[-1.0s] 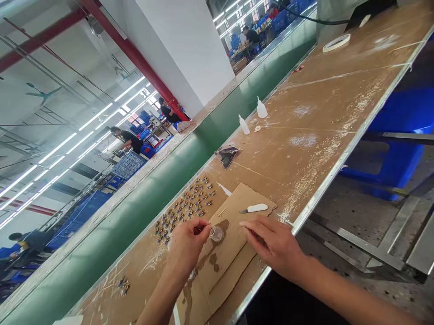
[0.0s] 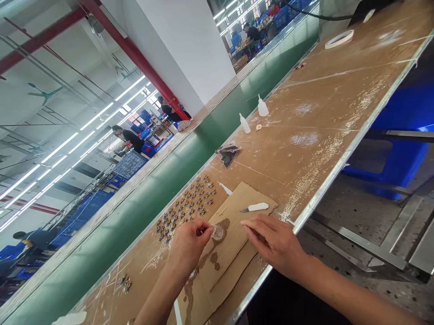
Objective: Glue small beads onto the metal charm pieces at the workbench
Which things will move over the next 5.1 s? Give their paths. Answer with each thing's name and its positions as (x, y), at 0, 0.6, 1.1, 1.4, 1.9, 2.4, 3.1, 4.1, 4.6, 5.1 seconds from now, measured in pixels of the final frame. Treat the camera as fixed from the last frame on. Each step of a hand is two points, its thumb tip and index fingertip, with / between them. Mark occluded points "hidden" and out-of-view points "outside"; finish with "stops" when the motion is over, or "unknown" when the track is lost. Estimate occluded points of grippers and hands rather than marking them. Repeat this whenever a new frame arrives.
left hand: (211, 230)/(212, 238) (157, 293)/(158, 301) outside outside outside outside outside outside unknown
right hand: (251, 229)/(243, 226) (250, 236)/(244, 229) (247, 238)/(246, 228) (246, 236)/(245, 228) (247, 236)/(246, 228) (246, 235)/(245, 227) (248, 233)/(247, 226) (243, 253)/(237, 246) outside outside

